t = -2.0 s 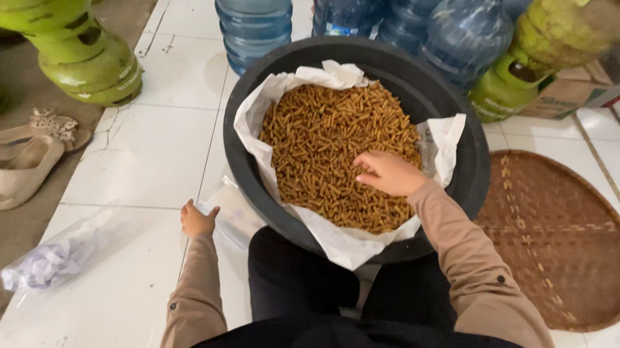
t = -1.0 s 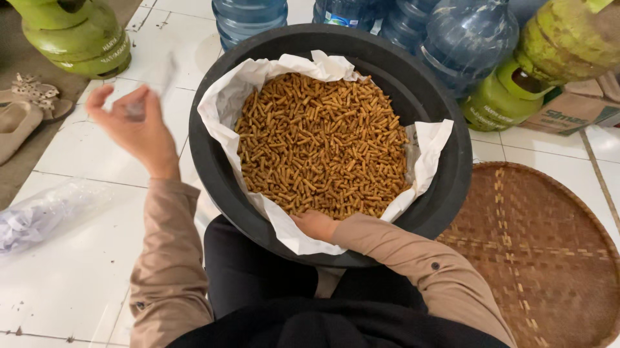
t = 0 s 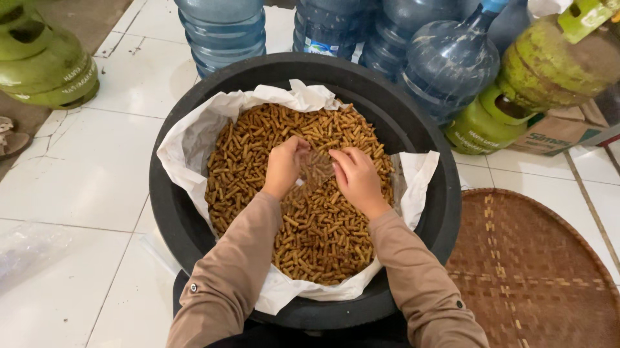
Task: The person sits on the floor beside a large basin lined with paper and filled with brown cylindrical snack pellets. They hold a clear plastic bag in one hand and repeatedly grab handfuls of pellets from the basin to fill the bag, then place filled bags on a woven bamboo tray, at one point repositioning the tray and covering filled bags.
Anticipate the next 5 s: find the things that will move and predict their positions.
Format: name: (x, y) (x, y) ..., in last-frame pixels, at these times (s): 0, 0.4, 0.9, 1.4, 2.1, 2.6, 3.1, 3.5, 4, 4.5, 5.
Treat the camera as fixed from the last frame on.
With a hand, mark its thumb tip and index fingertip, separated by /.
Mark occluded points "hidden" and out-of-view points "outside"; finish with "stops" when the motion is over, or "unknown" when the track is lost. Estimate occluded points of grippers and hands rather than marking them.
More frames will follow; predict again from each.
clear plastic bag: (316, 169) (320, 195) (319, 201) (323, 147) (312, 165) (284, 136) (307, 160) (274, 160) (269, 150) (269, 151) (244, 139)
left hand: (303, 150)/(304, 142) (327, 197)/(333, 167) (336, 182)/(337, 177) (316, 146)/(305, 144) (321, 182)/(298, 157) (306, 169)/(284, 143) (309, 161)/(325, 160) (244, 127)/(236, 127) (221, 149)/(238, 145) (221, 147)/(236, 148) (206, 134)/(222, 138)
right hand: (336, 163)/(333, 153) (363, 153)/(364, 146) (359, 155)/(361, 147) (376, 142)/(378, 134) (330, 178)/(326, 165) (316, 188)/(303, 162) (323, 185)/(313, 150) (307, 202)/(296, 186) (315, 124)/(318, 117) (350, 134)/(346, 130) (493, 298)/(488, 286)

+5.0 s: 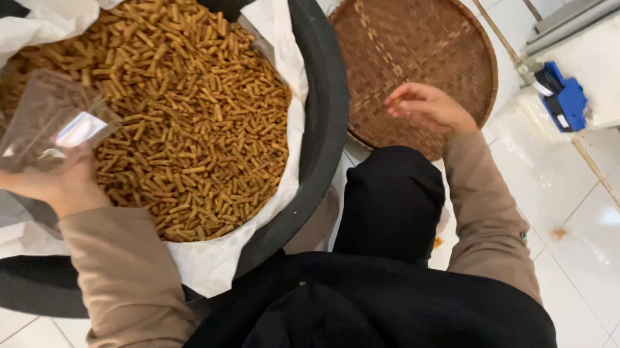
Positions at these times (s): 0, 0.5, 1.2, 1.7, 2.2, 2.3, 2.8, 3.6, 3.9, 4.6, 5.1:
clear plastic bag: (53, 124) (47, 132) (68, 148) (48, 139) (88, 118) (100, 114) (127, 110) (124, 96) (136, 92) (102, 107) (110, 96)
left hand: outside/(23, 142) outside/(4, 140) (54, 208)/(69, 204) outside (13, 157)/(36, 133) (30, 151)/(53, 129) (58, 149)/(85, 133) (52, 141)/(88, 129) (71, 140)/(104, 112) (45, 160)/(70, 105) (55, 164)/(82, 113)
right hand: (401, 103)/(393, 96) (321, 155)/(308, 148) (366, 182)/(361, 171) (437, 179)/(445, 168) (240, 74)/(236, 58) (186, 63)/(184, 44) (91, 32)/(119, 12) (154, 45)/(145, 15) (123, 59)/(117, 24) (118, 94)/(130, 72) (206, 197)/(179, 180)

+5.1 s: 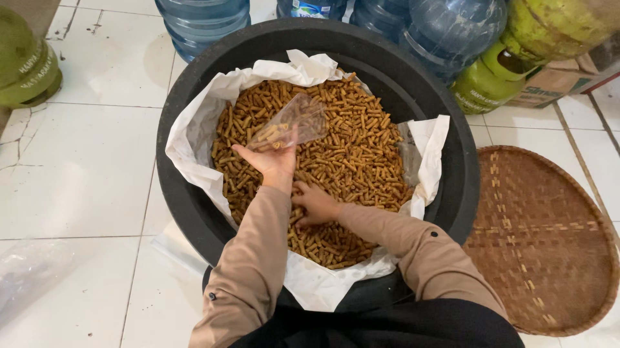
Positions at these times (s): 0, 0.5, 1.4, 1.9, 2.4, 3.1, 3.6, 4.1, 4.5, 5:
clear plastic bag: (289, 125) (294, 123) (287, 123) (287, 122) (296, 125) (301, 135) (325, 157) (527, 237) (486, 289) hidden
left hand: (230, 146)/(263, 125) (236, 145)/(265, 130) (236, 142)/(266, 118) (235, 137)/(257, 119) (255, 140)/(275, 127) (262, 135)/(275, 120) (318, 138)/(329, 137) (311, 149)/(318, 130) (145, 206)/(115, 210) (189, 227)/(142, 221)
right hand: (295, 228)/(285, 203) (341, 143)/(345, 127) (323, 111)/(323, 113) (341, 244)/(324, 222) (354, 105)/(363, 93) (361, 135)/(362, 121) (338, 175)/(338, 142) (504, 257)/(541, 244) (469, 302)/(479, 298) (409, 218)/(411, 189)

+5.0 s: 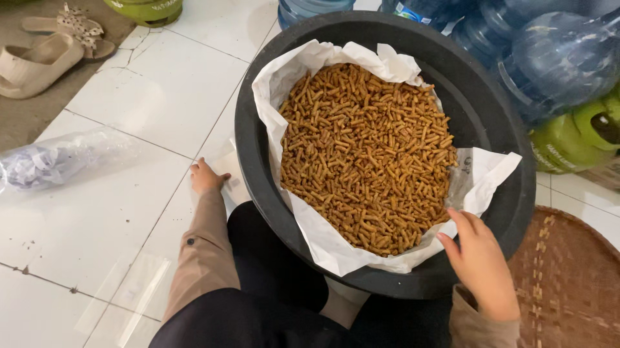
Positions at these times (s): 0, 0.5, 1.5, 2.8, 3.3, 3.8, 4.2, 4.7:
clear plastic bag: hidden (177, 129) (367, 133) (406, 130) (340, 120) (354, 114) (351, 111) (347, 111)
left hand: (231, 172)/(196, 151) (170, 137)/(156, 118) (375, 115)/(363, 119) (400, 132)/(390, 118) (328, 83)/(302, 88) (315, 90)/(325, 102) (309, 93)/(330, 98) (307, 97)/(333, 99)
right hand: (440, 235)/(453, 208) (387, 195)/(389, 167) (415, 143)/(417, 134) (396, 136)/(412, 114) (376, 174)/(384, 164) (355, 252)/(348, 215) (381, 180)/(379, 162) (373, 80)/(392, 60)

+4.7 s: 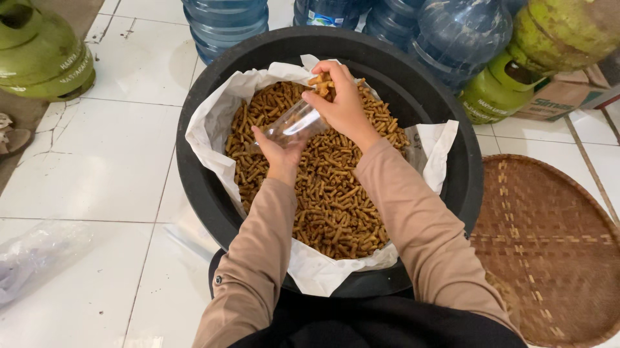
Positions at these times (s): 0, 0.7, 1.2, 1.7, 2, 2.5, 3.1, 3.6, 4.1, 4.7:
clear plastic bag: (294, 126) (287, 116) (286, 110) (293, 108) (299, 112) (300, 112) (298, 122) (298, 116) (308, 126) (311, 122)
left hand: (251, 125)/(277, 118) (240, 133)/(269, 118) (240, 130)/(269, 122) (247, 120)/(270, 110) (250, 122)/(275, 111) (251, 128)/(274, 112) (256, 140)/(283, 122) (253, 139)/(281, 122) (267, 128)/(287, 117) (279, 131)/(290, 121)
right hand: (305, 95)/(315, 73) (323, 93)/(298, 68) (263, 183)/(262, 162) (314, 228)/(303, 218) (347, 191)/(334, 190) (345, 79)/(334, 68) (311, 113)/(299, 95) (309, 86)/(286, 66) (316, 214)/(314, 189) (362, 157)/(358, 151)

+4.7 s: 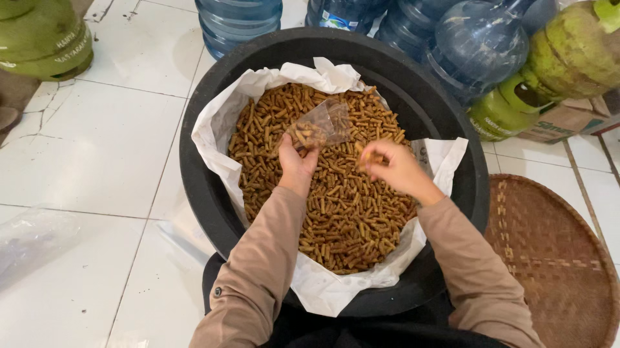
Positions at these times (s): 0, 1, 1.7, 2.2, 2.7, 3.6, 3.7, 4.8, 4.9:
clear plastic bag: (318, 127) (373, 154) (526, 321) (528, 334) (525, 329) stops
clear plastic bag: hidden hidden hidden hidden (170, 238) (161, 230) (159, 231) (161, 238) (157, 241)
left hand: (284, 132)/(296, 123) (351, 145)/(366, 152) (310, 201)/(303, 180) (316, 195)/(305, 176) (119, 279)/(113, 285) (177, 228)/(144, 239) (168, 230)/(150, 239) (153, 236)/(153, 247) (153, 235)/(153, 248)
right hand: (368, 168)/(365, 162) (384, 190)/(393, 150) (520, 333)/(549, 318) (486, 327)/(501, 316) (462, 255)/(460, 253) (442, 249)/(437, 247) (440, 248)/(436, 248) stops

